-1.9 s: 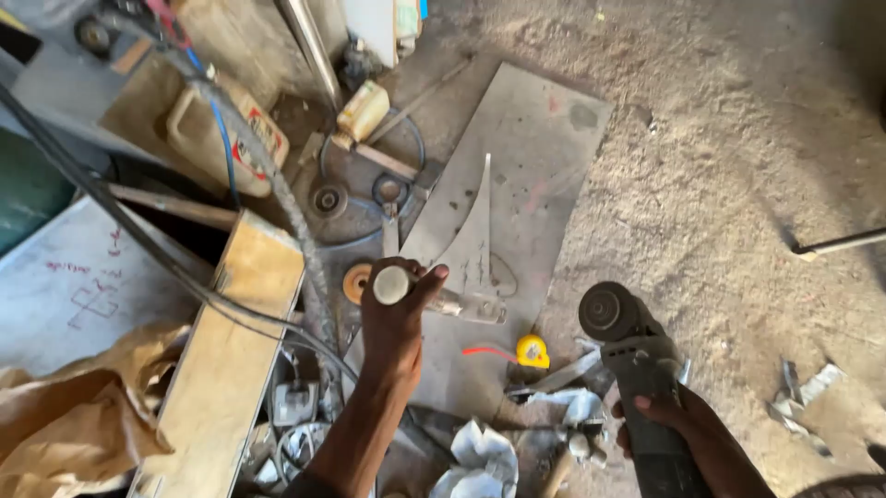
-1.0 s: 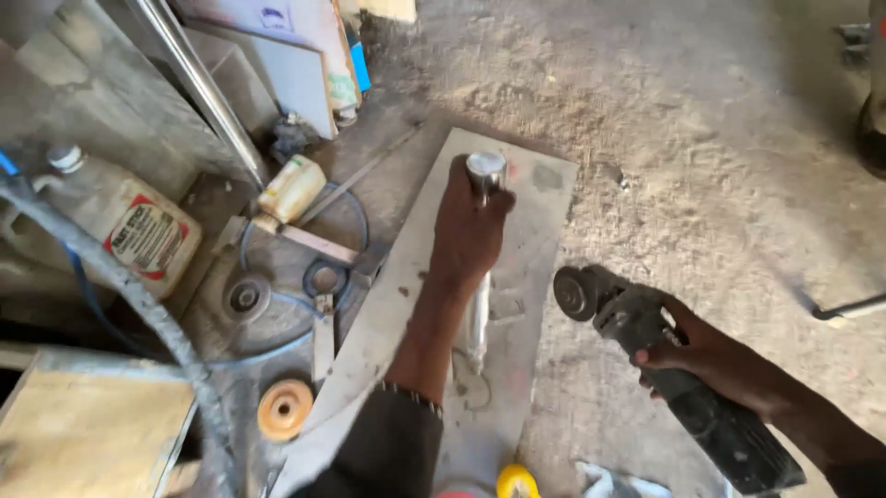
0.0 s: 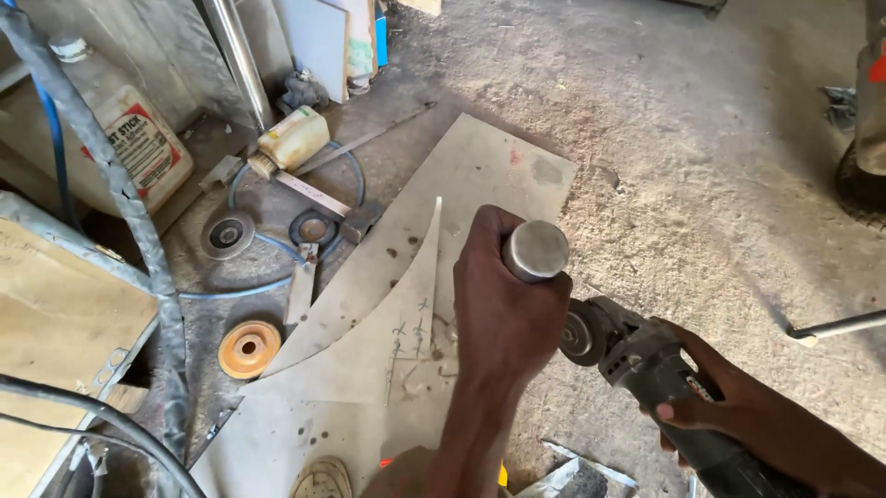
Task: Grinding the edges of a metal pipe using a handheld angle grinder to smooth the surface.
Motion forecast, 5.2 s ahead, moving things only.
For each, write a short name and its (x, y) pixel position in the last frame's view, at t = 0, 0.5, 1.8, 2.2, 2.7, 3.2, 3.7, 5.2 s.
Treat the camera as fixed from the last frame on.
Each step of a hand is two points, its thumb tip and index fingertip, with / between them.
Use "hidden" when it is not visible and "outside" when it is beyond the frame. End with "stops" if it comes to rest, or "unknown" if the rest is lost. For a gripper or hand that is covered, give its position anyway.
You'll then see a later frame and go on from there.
black angle grinder: (671, 398) (699, 393) (713, 395) (716, 394) (713, 395) (706, 392) (709, 386) (677, 348)
steel pipe with brackets: (532, 260) (552, 275) (582, 285) (585, 287) (586, 288) (589, 282) (529, 254) (547, 235)
left hand: (553, 277)/(531, 253) (585, 307)/(564, 253) (608, 311)/(597, 269) (598, 315)/(600, 273) (596, 310)/(595, 276) (611, 300)/(599, 274) (568, 273)/(552, 260) (584, 246)/(575, 236)
right hand: (652, 395)/(648, 321) (663, 380)/(654, 313) (654, 355)/(638, 317) (655, 355)/(640, 317) (649, 353)/(637, 314) (645, 350)/(634, 309) (657, 354)/(646, 300) (616, 308)/(605, 276)

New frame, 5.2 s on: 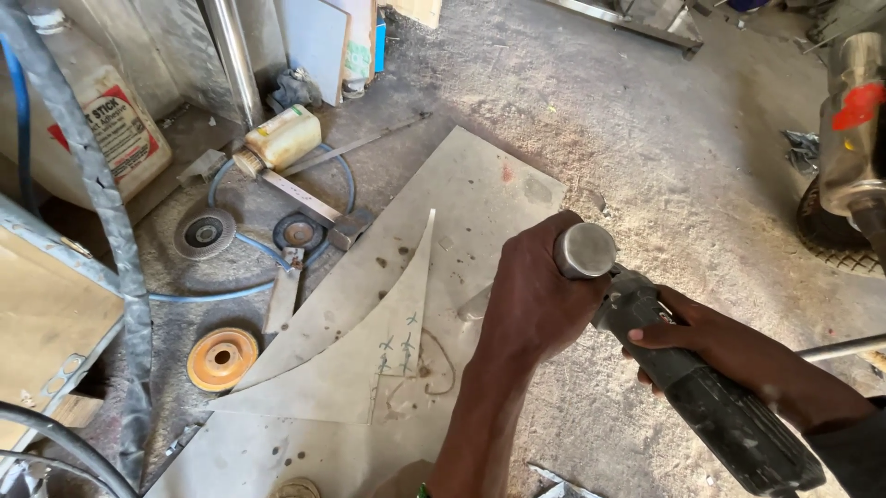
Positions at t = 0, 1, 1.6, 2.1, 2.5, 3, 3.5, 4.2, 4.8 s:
black angle grinder: (688, 378) (714, 381) (695, 371) stops
steel pipe with brackets: (570, 257) (574, 245) (585, 243) (591, 240) (589, 237) (589, 235) (596, 233) stops
left hand: (609, 271)/(601, 260) (602, 257)/(599, 253) (615, 261)/(611, 250) (620, 259)/(618, 245) (620, 258)/(617, 242) (620, 256)/(617, 237) stops
right hand: (630, 335)/(613, 300) (656, 334)/(637, 293) (640, 327)/(625, 287) (635, 323)/(621, 287) (639, 328)/(626, 293) (635, 324)/(622, 288) (640, 326)/(625, 286) stops

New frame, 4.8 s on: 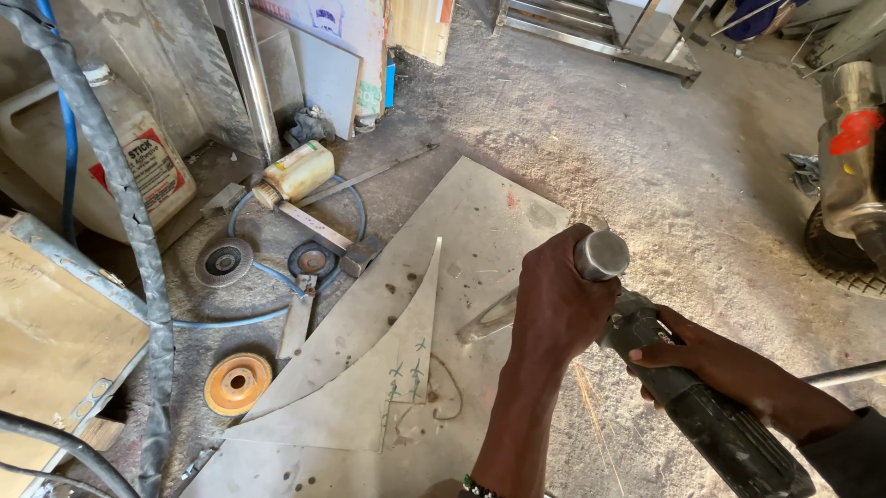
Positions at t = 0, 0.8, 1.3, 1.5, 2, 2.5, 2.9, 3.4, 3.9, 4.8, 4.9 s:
black angle grinder: (687, 394) (686, 398) (683, 404) (681, 405) (677, 400) (673, 403) (684, 405) (675, 403) (678, 401) (671, 388) (670, 387)
steel pipe with brackets: (587, 260) (587, 263) (585, 263) (587, 265) (582, 265) (583, 268) (549, 258) (560, 261) (571, 266) stops
left hand: (610, 281)/(607, 263) (607, 281)/(609, 256) (602, 281)/(605, 265) (604, 282)/(605, 270) (598, 287)/(600, 270) (599, 286)/(599, 273) (577, 280)/(576, 257) (586, 284)/(590, 251) (593, 287)/(593, 267) (595, 283)/(592, 269) (592, 279)/(590, 267)
right hand: (633, 353)/(623, 310) (630, 359)/(620, 316) (627, 363)/(612, 319) (627, 364)/(621, 317) (623, 363)/(611, 321) (623, 365)/(616, 326) (637, 369)/(626, 324) (626, 364)/(619, 323) (619, 361)/(611, 319) (613, 345)/(605, 317) (611, 344)/(603, 317)

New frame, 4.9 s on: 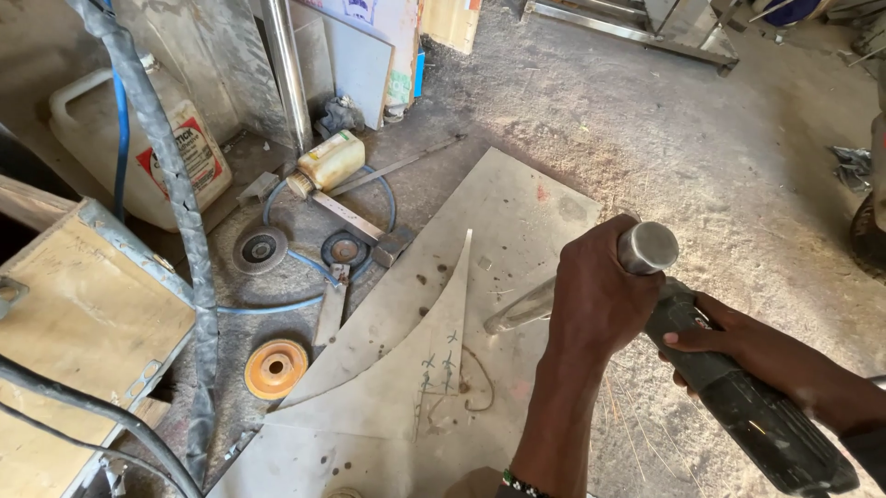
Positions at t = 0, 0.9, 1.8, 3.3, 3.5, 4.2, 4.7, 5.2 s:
black angle grinder: (727, 385) (718, 385) (717, 382) (661, 445) (648, 435) (619, 429) (609, 449) (614, 461)
steel pipe with brackets: (630, 253) (626, 249) (624, 251) (498, 304) (480, 315) (463, 323) (466, 325) (476, 308)
left hand: (651, 272)/(650, 260) (647, 268)/(643, 254) (648, 268)/(647, 252) (503, 324)/(486, 295) (475, 342)/(459, 312) (466, 347)/(446, 322) (470, 349)/(452, 325) (500, 307)/(485, 286)
right hand: (664, 339)/(653, 312) (662, 340)/(650, 303) (660, 338)/(650, 304) (643, 425)/(631, 364) (624, 412)/(603, 355) (596, 401)/(577, 349) (589, 424)/(569, 371) (596, 452)/(582, 395)

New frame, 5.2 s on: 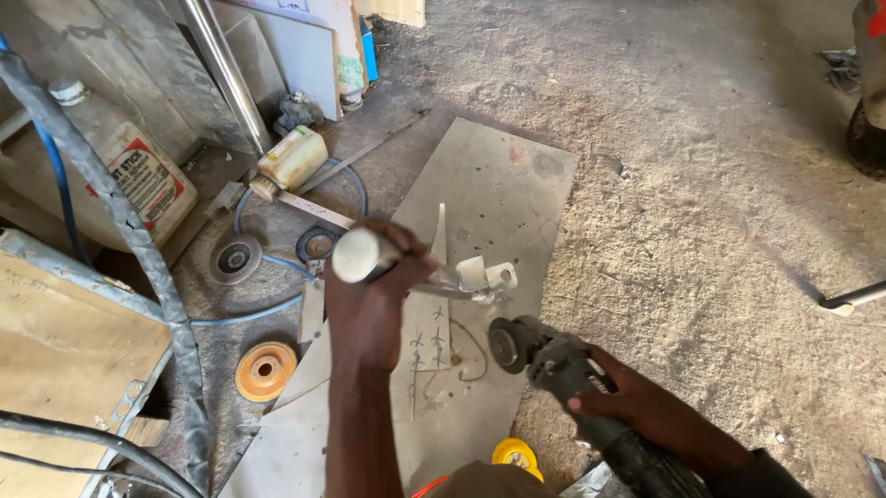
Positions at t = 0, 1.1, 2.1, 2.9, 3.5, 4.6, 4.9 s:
black angle grinder: (592, 408) (654, 372) (668, 393) (692, 398) (745, 418) (728, 356) (726, 355)
steel pipe with brackets: (408, 274) (544, 224) (540, 253) (503, 331) (509, 293) (576, 246) (581, 247)
left hand: (434, 269)/(412, 249) (567, 243)/(566, 219) (570, 264)/(557, 232) (481, 336)/(486, 334) (502, 232)/(483, 244) (617, 264)/(586, 237) (621, 266)/(589, 240)
right hand: (569, 402)/(557, 347) (602, 331)/(591, 302) (658, 378)/(643, 352) (678, 388)/(675, 369) (731, 430)/(730, 374) (687, 314)/(685, 252) (674, 308)/(681, 248)

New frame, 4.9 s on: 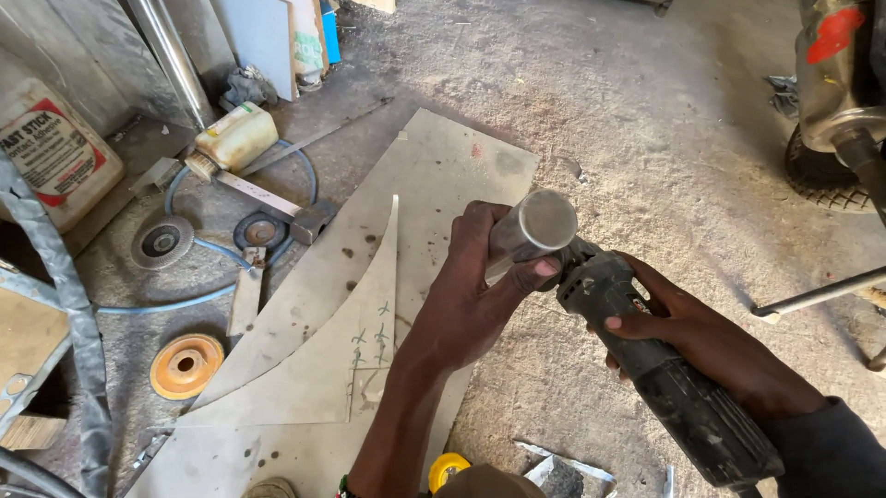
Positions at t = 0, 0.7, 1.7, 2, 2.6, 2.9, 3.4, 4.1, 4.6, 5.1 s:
black angle grinder: (655, 362) (649, 366) (653, 370) (651, 370) (644, 359) (639, 339) (627, 332) (607, 333) (626, 327) (619, 322)
steel pipe with brackets: (512, 242) (521, 248) (521, 250) (519, 251) (517, 239) (513, 217) (509, 206) (479, 197) (488, 206) (493, 202)
left hand: (547, 263)/(522, 235) (560, 271)/(537, 241) (557, 275)/(534, 246) (557, 278)/(534, 242) (551, 260)/(527, 232) (547, 237)/(523, 216) (546, 216)/(524, 199) (512, 211)/(494, 192) (523, 219)/(505, 200) (526, 219)/(510, 200)
right hand: (605, 311)/(619, 249) (601, 318)/(597, 254) (601, 320)/(598, 258) (598, 321)/(594, 259) (590, 308)/(581, 258) (585, 295)/(576, 246) (580, 287)/(579, 241) (580, 309)/(583, 256) (577, 285)/(576, 228) (569, 278)/(564, 229)

